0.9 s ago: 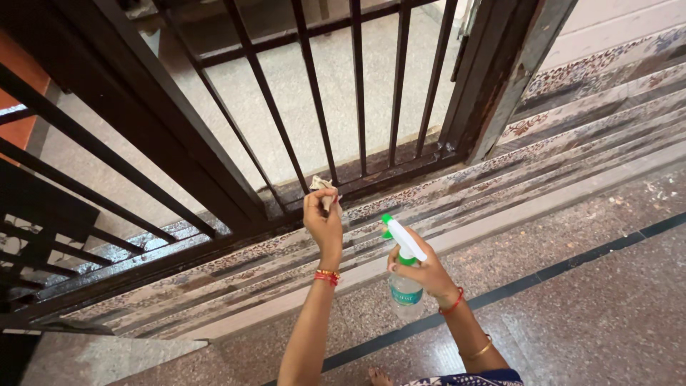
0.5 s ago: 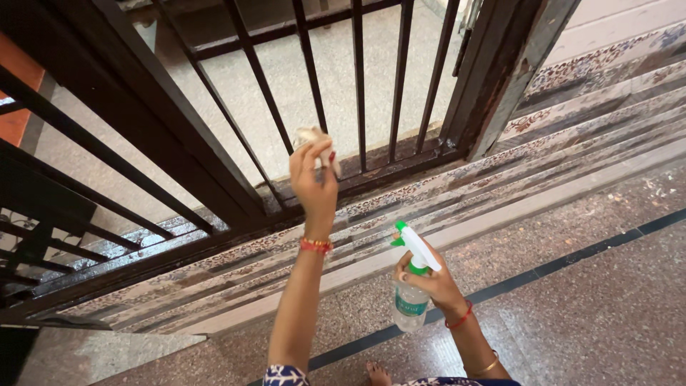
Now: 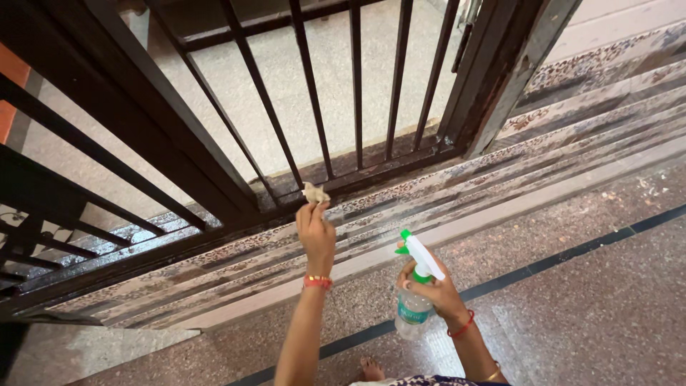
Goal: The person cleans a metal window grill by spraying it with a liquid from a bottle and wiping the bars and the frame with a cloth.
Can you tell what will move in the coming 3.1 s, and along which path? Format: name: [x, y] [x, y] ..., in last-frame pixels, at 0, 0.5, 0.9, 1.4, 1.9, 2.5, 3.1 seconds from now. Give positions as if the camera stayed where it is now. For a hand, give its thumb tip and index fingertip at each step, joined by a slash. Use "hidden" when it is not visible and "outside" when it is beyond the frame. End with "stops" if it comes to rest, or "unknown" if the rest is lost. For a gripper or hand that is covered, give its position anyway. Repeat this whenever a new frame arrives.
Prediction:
crumpled beige cloth: [315, 194] [346, 187] [348, 187] [290, 211] [251, 160] [271, 204] [177, 194]
clear spray bottle with green and white nozzle: [415, 291] [404, 298] [403, 301] [398, 303] [395, 305] [368, 315] [319, 331]
left hand: [322, 220]/[325, 205] [363, 201]/[359, 182] [370, 194]/[359, 177] [307, 224]/[289, 210] [267, 170]/[249, 153] [283, 227]/[274, 199] [186, 213]/[160, 194]
right hand: [403, 286]/[401, 247] [391, 295]/[386, 256] [389, 299]/[382, 260] [385, 299]/[375, 260] [381, 304]/[370, 266] [355, 312]/[347, 272] [308, 328]/[306, 284]

